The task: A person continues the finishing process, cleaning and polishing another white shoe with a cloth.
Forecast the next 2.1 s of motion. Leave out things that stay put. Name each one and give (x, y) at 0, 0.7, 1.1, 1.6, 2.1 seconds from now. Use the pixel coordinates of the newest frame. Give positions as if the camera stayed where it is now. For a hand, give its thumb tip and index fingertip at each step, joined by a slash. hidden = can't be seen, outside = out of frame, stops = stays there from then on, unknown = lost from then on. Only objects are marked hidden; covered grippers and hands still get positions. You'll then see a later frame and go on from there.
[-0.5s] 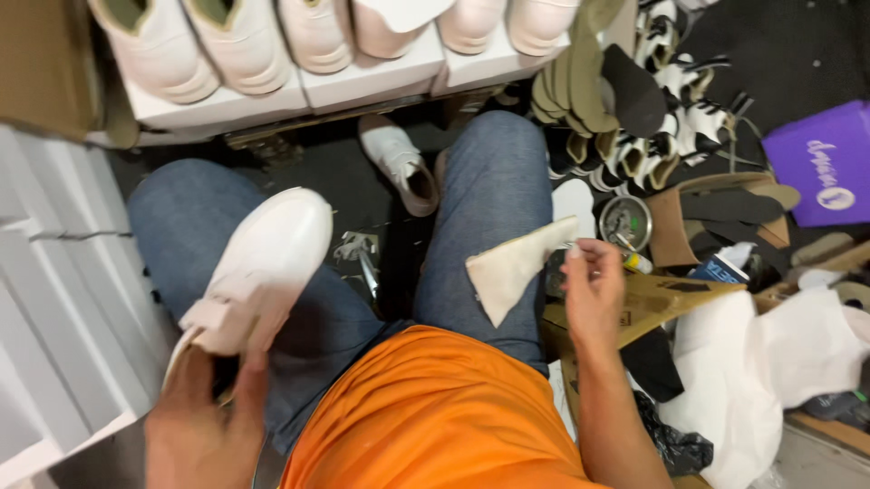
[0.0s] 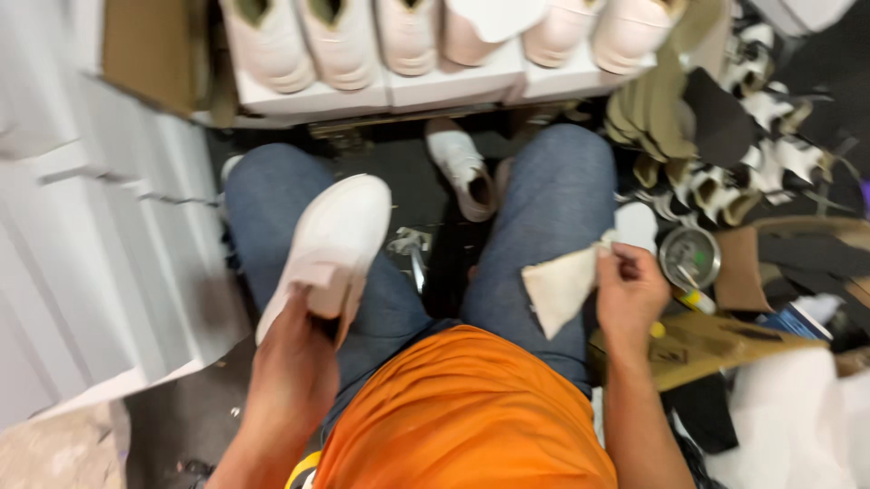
white strap shoe: (326, 264) (318, 260) (309, 260) (327, 258) (326, 252)
cream cleaning cloth: (560, 285) (366, 252) (367, 255) (366, 238) (349, 223)
left hand: (316, 319)/(322, 301) (276, 293)/(302, 271) (284, 285)/(307, 290) (293, 290)/(327, 268) (301, 289)/(334, 271)
right hand: (605, 259)/(613, 253) (371, 245)/(356, 234) (378, 257)/(367, 249) (385, 244)/(366, 230) (362, 241)/(349, 230)

